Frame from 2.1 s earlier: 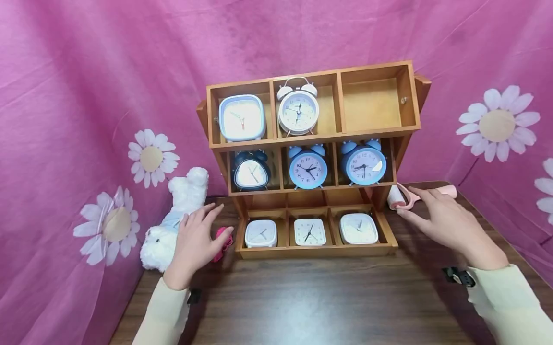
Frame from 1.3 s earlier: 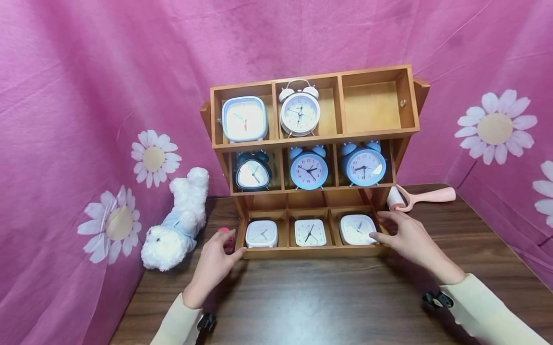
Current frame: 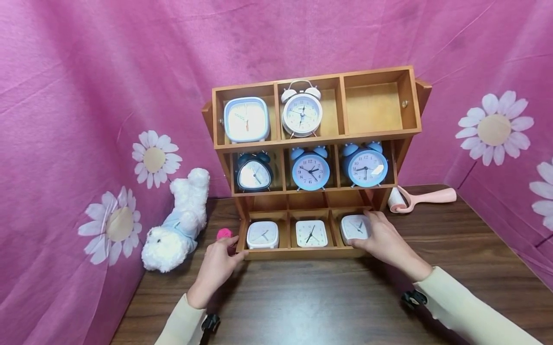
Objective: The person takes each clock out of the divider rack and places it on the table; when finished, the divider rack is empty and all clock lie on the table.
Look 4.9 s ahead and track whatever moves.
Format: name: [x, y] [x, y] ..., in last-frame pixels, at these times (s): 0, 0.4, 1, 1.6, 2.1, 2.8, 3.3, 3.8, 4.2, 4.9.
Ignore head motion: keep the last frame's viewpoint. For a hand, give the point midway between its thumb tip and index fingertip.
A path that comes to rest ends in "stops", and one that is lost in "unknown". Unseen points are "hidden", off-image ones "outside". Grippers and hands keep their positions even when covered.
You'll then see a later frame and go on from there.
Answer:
white rounded-square alarm clock: [358, 229] [357, 229] [355, 227] [355, 227] [358, 223] [370, 217] [389, 220] [409, 219] [415, 223] [413, 230]
right hand: [364, 228] [362, 229] [358, 229] [359, 231] [363, 225] [376, 218] [396, 220] [417, 219] [423, 223] [423, 230]

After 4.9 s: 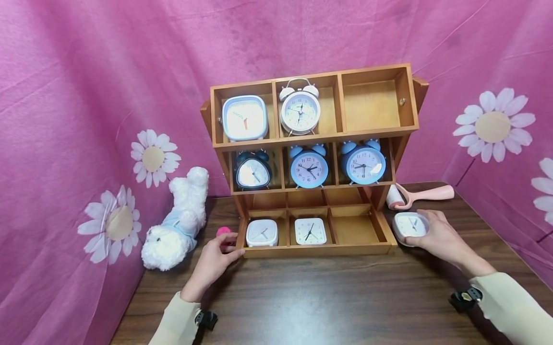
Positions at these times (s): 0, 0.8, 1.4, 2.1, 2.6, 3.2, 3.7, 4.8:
right hand: [422, 227] [425, 226] [425, 222] [410, 224] [384, 232] [356, 233] [332, 232] [314, 228]

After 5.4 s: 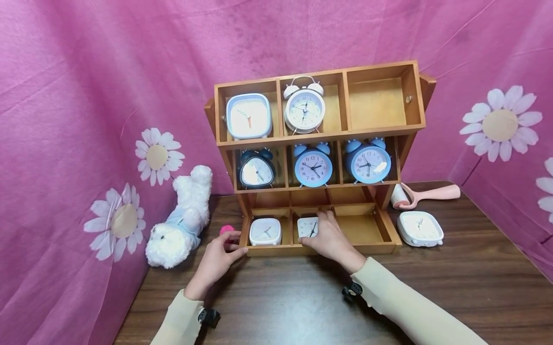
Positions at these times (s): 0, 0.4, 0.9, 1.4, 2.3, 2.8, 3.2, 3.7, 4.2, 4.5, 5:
white square clock with black hands: [312, 229] [312, 229] [311, 228] [311, 227] [312, 222] [317, 221] [324, 223] [345, 225] [377, 230] [411, 230] [452, 226]
right hand: [316, 227] [314, 229] [312, 230] [312, 230] [317, 223] [322, 221] [329, 223] [351, 222] [384, 228] [418, 231] [463, 223]

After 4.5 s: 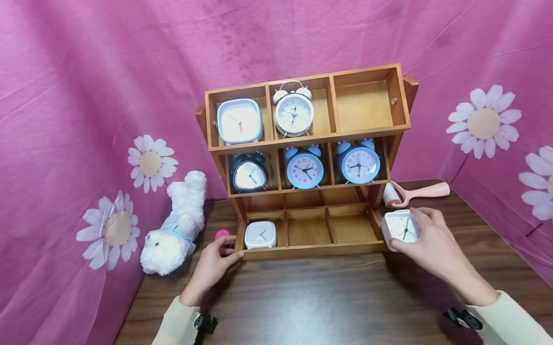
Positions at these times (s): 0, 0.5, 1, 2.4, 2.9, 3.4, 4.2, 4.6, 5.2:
white square clock with black hands: [402, 228] [444, 222] [456, 215] [448, 223] stops
right hand: [409, 229] [452, 219] [468, 208] [458, 219] [459, 219] [461, 218] [454, 203] [419, 210] [348, 228]

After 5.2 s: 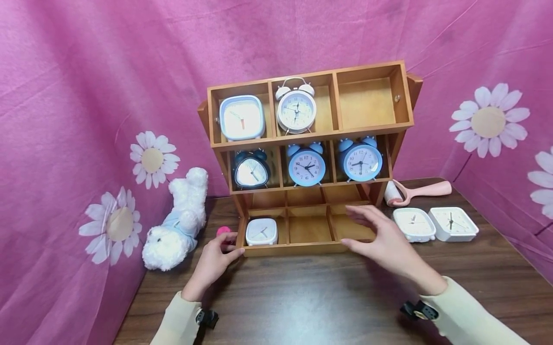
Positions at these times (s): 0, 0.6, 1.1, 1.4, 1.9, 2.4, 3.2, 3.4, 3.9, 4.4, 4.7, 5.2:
right hand: [349, 226] [300, 238] [277, 236] [267, 237] [266, 234] [265, 232] [262, 233] [262, 233] [264, 231] [264, 229] [263, 225] [266, 233]

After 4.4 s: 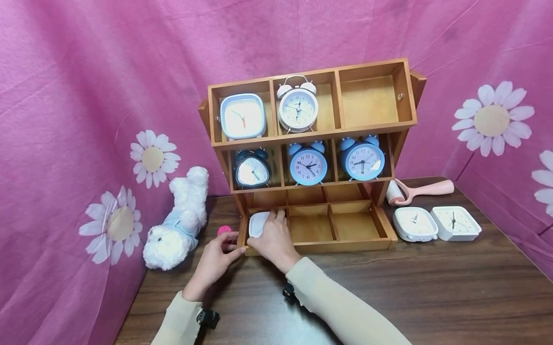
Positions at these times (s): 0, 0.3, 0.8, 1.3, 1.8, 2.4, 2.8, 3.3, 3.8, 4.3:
small white rounded clock with gray hands: [263, 224] [262, 222] [264, 232] [261, 245] [260, 252] [260, 265] [261, 269] [261, 270] stops
right hand: [265, 228] [265, 225] [267, 233] [266, 246] [265, 254] [263, 269] [266, 272] [265, 272] [266, 270] [269, 266]

